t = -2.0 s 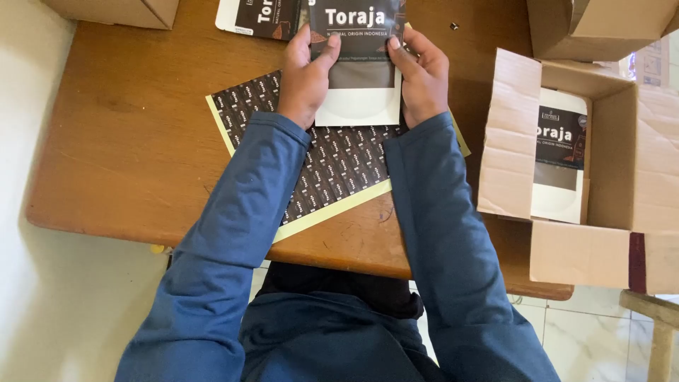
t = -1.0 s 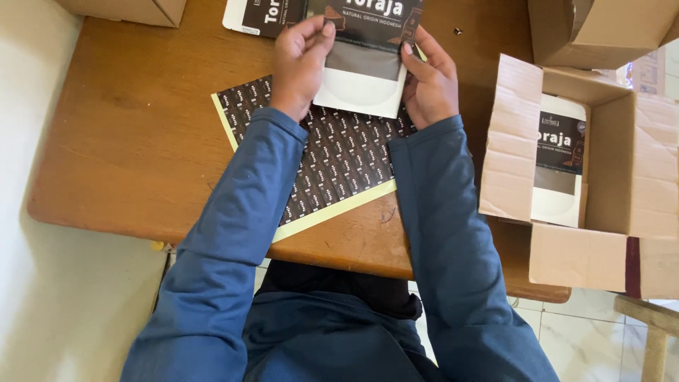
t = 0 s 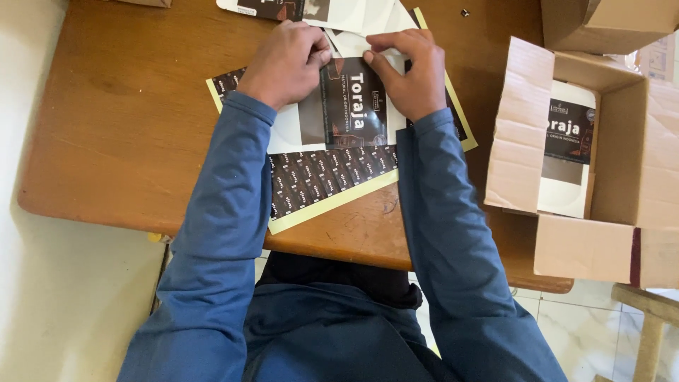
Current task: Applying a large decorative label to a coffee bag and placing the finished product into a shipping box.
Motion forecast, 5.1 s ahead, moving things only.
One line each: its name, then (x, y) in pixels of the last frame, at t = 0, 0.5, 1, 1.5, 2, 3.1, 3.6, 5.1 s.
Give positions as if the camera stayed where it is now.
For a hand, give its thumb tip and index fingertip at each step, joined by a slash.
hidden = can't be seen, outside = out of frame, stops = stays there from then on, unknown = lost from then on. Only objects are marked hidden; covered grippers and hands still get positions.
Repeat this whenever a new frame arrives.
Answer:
white coffee pouch with dark Toraja label: (335, 104) (345, 107) (345, 110) (349, 104) (343, 106) (358, 55) (355, 50) (374, 26)
left hand: (329, 54)/(321, 60) (366, 62)/(345, 62) (375, 67)/(345, 61) (333, 50)/(352, 51) (348, 55)/(347, 63) (318, 10)/outside (312, 5)/(315, 13) (339, 8)/(354, 12)
right hand: (367, 51)/(369, 40) (367, 55)/(373, 62) (366, 60)/(374, 65) (390, 45)/(399, 12) (384, 45)/(385, 22) (420, 17)/(413, 48) (407, 22)/(400, 49) (378, 38)/(383, 29)

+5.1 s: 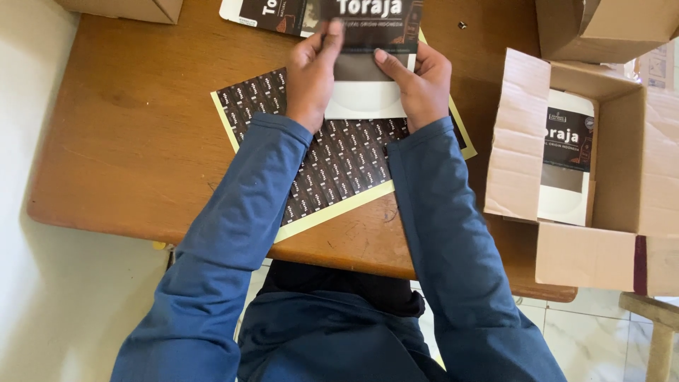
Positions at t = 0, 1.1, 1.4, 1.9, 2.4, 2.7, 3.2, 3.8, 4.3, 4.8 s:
left hand: (338, 25)/(353, 28) (368, 46)/(362, 49) (351, 35)/(352, 63) (375, 55)/(361, 52) (340, 30)/(338, 66) (363, 44)/(362, 48) (380, 68)/(363, 46) (353, 39)/(362, 54) (351, 40)/(354, 58) (352, 40)/(356, 55)
right hand: (375, 53)/(380, 43) (375, 51)/(380, 43) (395, 43)/(386, 45) (427, 29)/(403, 32) (396, 43)/(385, 42) (379, 46)/(386, 35) (392, 45)/(391, 42) (375, 64)/(390, 42) (375, 76)/(389, 45) (375, 77)/(386, 44)

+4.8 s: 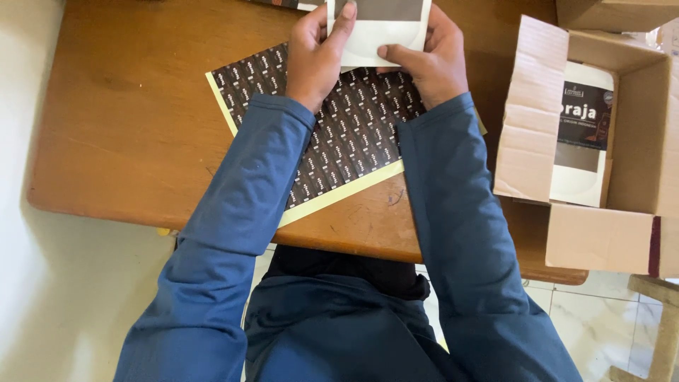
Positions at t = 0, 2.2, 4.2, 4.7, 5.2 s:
white coffee pouch with dark Toraja label: (379, 13) (373, 34) outside outside outside
left hand: (352, 7)/(357, 26) (346, 18)/outside (350, 10)/outside (353, 11)/outside outside
right hand: (378, 50)/(390, 13) (399, 28)/(400, 13) unknown

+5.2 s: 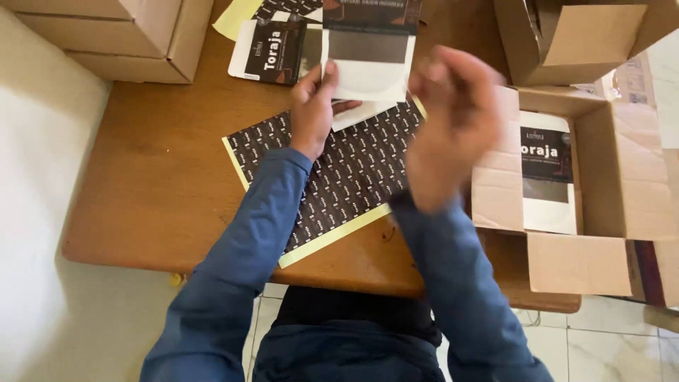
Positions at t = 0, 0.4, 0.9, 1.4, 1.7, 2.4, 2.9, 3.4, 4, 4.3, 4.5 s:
white coffee pouch with dark Toraja label: (368, 33) (360, 34) (358, 40) (364, 55) (367, 64) (361, 74) (361, 73) (369, 80) (388, 89) (365, 84) (364, 83)
left hand: (332, 69)/(341, 67) (350, 81)/(343, 65) (338, 72)/(343, 72) (350, 80)/(348, 91) (360, 91)/(357, 88) (354, 82)/(352, 87) (326, 68)/(330, 70) (361, 85)/(334, 53) (374, 93)/(375, 67) (335, 72)/(345, 66) (330, 68)/(339, 68)
right hand: (444, 72)/(448, 62) (359, 73)/(388, 53) (385, 74)/(373, 79) (388, 76)/(386, 79) (378, 80)/(381, 76) (373, 84)/(372, 82) (401, 75)/(385, 75) (410, 74)/(379, 70) (408, 74)/(377, 71) (391, 74)/(392, 69) (393, 75)/(403, 77)

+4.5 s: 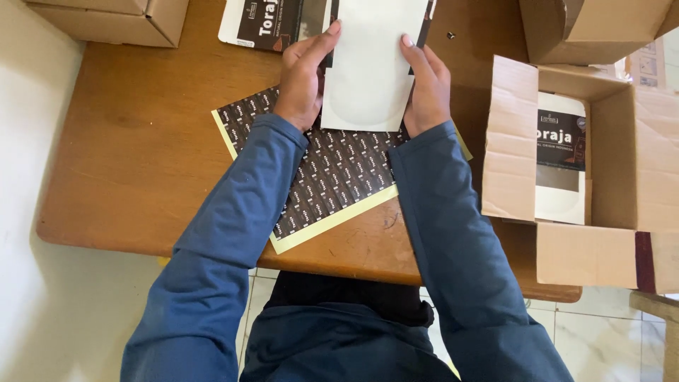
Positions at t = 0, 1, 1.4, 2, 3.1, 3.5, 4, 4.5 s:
white coffee pouch with dark Toraja label: (372, 51) (373, 71) (374, 73) (362, 103) (365, 120) (369, 121) (372, 113) (369, 106)
left hand: (337, 30)/(345, 31) (336, 30)/(346, 37) (343, 35)/(347, 38) (349, 43)/(346, 61) (376, 59)/(365, 67) (379, 62)/(367, 75) (374, 50)/(364, 62) (357, 41)/(353, 52)
right hand: (406, 42)/(415, 46) (397, 58)/(392, 55) (396, 59)/(391, 59) (386, 63)/(387, 70) (377, 68)/(385, 71) (381, 64)/(387, 69) (388, 60)/(392, 61) (398, 57)/(398, 57)

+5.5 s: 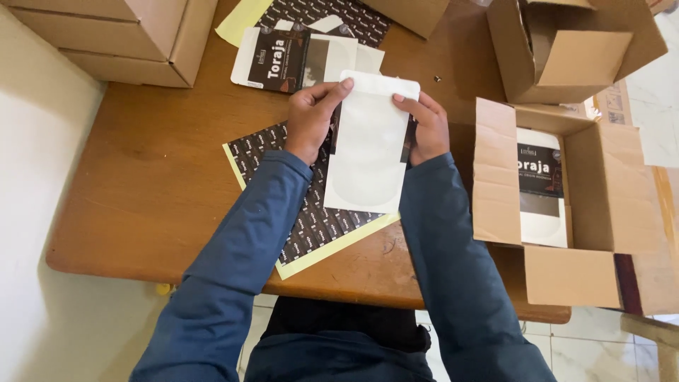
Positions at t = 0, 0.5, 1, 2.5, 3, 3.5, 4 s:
left hand: (350, 82)/(348, 89) (347, 82)/(339, 94) (372, 85)/(363, 106) (378, 86)/(364, 108) (382, 96)/(367, 114) (378, 105)/(367, 113) (371, 102)/(363, 107)
right hand: (393, 97)/(394, 94) (390, 100)/(391, 100) (391, 95)/(390, 98) (377, 104)/(381, 107) (383, 101)/(386, 99) (379, 107)/(384, 112) (381, 103)/(386, 106)

